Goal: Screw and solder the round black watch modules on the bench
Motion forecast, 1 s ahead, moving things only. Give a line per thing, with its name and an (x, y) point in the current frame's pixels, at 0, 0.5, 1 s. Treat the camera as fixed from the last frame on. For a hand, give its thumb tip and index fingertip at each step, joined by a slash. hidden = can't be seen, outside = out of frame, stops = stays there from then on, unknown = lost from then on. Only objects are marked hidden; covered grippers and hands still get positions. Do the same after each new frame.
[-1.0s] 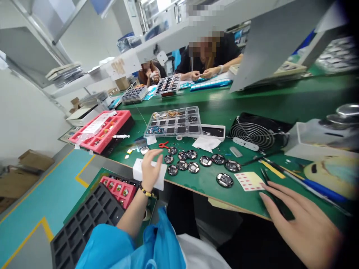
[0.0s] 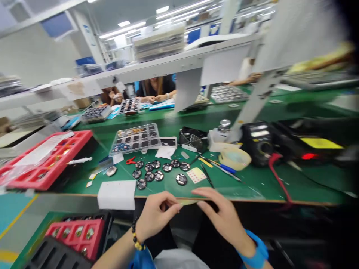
thin silver solder wire: (122, 166) (129, 150) (134, 147)
left hand: (180, 206)/(178, 210) (195, 205)/(189, 206) (186, 202)/(183, 200)
right hand: (199, 201)/(194, 196) (194, 203)/(194, 207) (186, 202)/(187, 201)

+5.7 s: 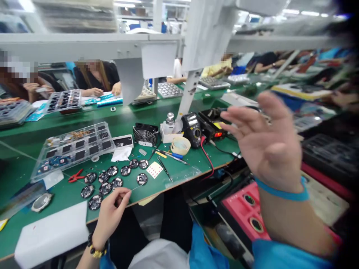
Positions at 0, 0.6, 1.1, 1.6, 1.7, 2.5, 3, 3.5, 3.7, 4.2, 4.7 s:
blue-handled soldering iron: hidden hidden (227, 156) (257, 119) (259, 121) (214, 156) (195, 169) (177, 187) (175, 185) (173, 187) (171, 196)
thin silver solder wire: (53, 167) (55, 162) (65, 170) (83, 180) (85, 180) (68, 169) (54, 158) (49, 155) (53, 155) (58, 160) (58, 160)
left hand: (130, 193)/(130, 194) (132, 182)/(131, 183) (135, 185)/(133, 188) (132, 185)/(129, 182) (131, 185)/(129, 181) (132, 182)/(129, 186) (133, 183)/(132, 187) (134, 186)/(131, 193) (135, 185)/(132, 192) (135, 186)/(133, 193) (137, 186)/(135, 191)
right hand: (246, 130)/(244, 105) (227, 106)/(226, 107) (216, 149)/(218, 147) (252, 114)/(249, 119) (246, 119)/(247, 122) (220, 148)/(214, 153) (195, 163)/(192, 167) (165, 181)/(164, 185) (162, 179)/(162, 183) (159, 180)/(159, 184) (157, 186)/(156, 188)

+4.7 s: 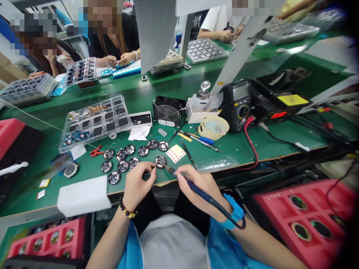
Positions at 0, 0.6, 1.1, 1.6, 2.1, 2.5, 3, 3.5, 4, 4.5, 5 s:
blue-handled soldering iron: (196, 189) (197, 188) (196, 192) (195, 194) (195, 195) (195, 195) (196, 195) (196, 195) (196, 195) (197, 195) (240, 177)
left hand: (154, 169)/(152, 174) (155, 169)/(154, 173) (154, 169)/(155, 172) (155, 169)/(155, 172) (154, 169)/(155, 172) (154, 168)/(156, 169) (155, 165)/(155, 168) (155, 165)/(156, 166) (155, 164)/(155, 165) (155, 164)/(156, 165) (143, 165)/(145, 158)
right hand: (179, 174)/(177, 176) (179, 173)/(177, 176) (178, 178)/(176, 177) (177, 179)/(174, 178) (177, 180)/(174, 178) (178, 180)/(174, 178) (178, 179)/(175, 178) (179, 179)/(176, 177) (179, 180)/(175, 178) (181, 181)/(177, 179) (232, 166)/(225, 167)

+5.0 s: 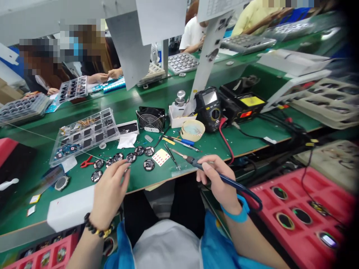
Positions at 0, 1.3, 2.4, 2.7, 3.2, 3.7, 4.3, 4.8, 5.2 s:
blue-handled soldering iron: (210, 172) (199, 170) (189, 179) (186, 181) (182, 183) (181, 183) (185, 180) (206, 171) (219, 168)
black tweezers: (173, 158) (119, 178) (137, 177) (137, 177) (138, 178) (138, 177) (138, 176) (136, 175) (128, 169)
left hand: (130, 170)/(132, 163) (129, 178)/(130, 174) (142, 172)/(146, 168) (142, 173)/(147, 168) (143, 172)/(147, 168) (144, 173)/(147, 168) (144, 172)/(146, 168) (144, 171)/(145, 167) (138, 167)/(137, 165)
right hand: (203, 162)/(199, 164) (193, 163)/(188, 164) (176, 174)/(174, 173) (171, 175)/(167, 174) (168, 175)/(164, 175) (168, 175)/(164, 175) (174, 174)/(170, 173) (196, 163)/(194, 164) (210, 161)/(207, 161)

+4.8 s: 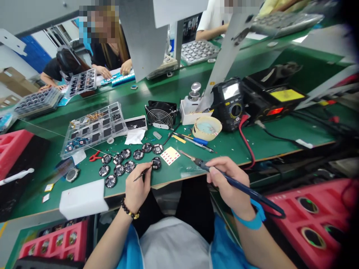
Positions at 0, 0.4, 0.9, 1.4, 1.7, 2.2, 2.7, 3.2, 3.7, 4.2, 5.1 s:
blue-handled soldering iron: (222, 176) (237, 173) (255, 173) (250, 170) (239, 155) (212, 174) (187, 173) (186, 176) (167, 173) (171, 172) (188, 187)
black tweezers: (142, 173) (134, 167) (146, 159) (147, 158) (142, 165) (146, 171) (110, 171) (120, 171) (135, 181) (137, 184) (147, 183)
thin silver solder wire: (65, 136) (65, 136) (65, 136) (65, 136) (65, 136) (65, 136) (68, 137) (67, 140) (64, 149) (63, 149) (75, 144)
round black watch module: (147, 148) (147, 148) (147, 148) (154, 158) (158, 164) stops
left hand: (150, 170)/(151, 166) (144, 166)/(144, 163) (156, 158)/(156, 155) (156, 159)/(156, 156) (152, 165)/(154, 161) (151, 169)/(154, 164) (112, 173)/(118, 167) (123, 168)/(125, 167) (141, 175)/(144, 174) (142, 178)/(145, 177) (149, 175)/(151, 175)
right hand: (209, 166)/(206, 166) (226, 165)/(222, 164) (243, 161)/(239, 161) (238, 159)/(233, 159) (228, 146)/(227, 142) (200, 166)/(199, 160) (182, 174)/(177, 168) (180, 175)/(175, 169) (161, 169)/(154, 161) (159, 172)/(159, 162) (173, 175)/(173, 178)

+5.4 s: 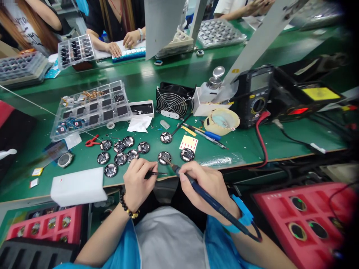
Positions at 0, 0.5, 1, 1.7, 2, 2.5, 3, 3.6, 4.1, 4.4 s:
blue-handled soldering iron: (199, 191) (204, 191) (207, 190) (207, 188) (208, 189) (207, 189) (212, 189) (214, 190) (214, 191) (210, 189)
black tweezers: (154, 173) (132, 171) (110, 186) (144, 172) (146, 173) (147, 167) (149, 169) (149, 173) stops
thin silver solder wire: (70, 124) (69, 117) stops
left hand: (156, 166)/(158, 167) (140, 164)/(144, 151) (127, 178)/(129, 173) (154, 169)/(159, 165) (153, 168)/(161, 165) (155, 166)/(158, 163) (156, 167)/(161, 165) (158, 169)/(163, 166) (154, 169)/(162, 166) (154, 168)/(161, 166)
right hand: (182, 173)/(181, 175) (184, 173)/(184, 176) (185, 172)/(183, 173) (186, 171)/(183, 171) (185, 171)/(184, 171) (185, 170)/(183, 170) (189, 170)/(187, 171) (192, 172)/(190, 173) (192, 172)/(191, 173) (189, 170)/(187, 170)

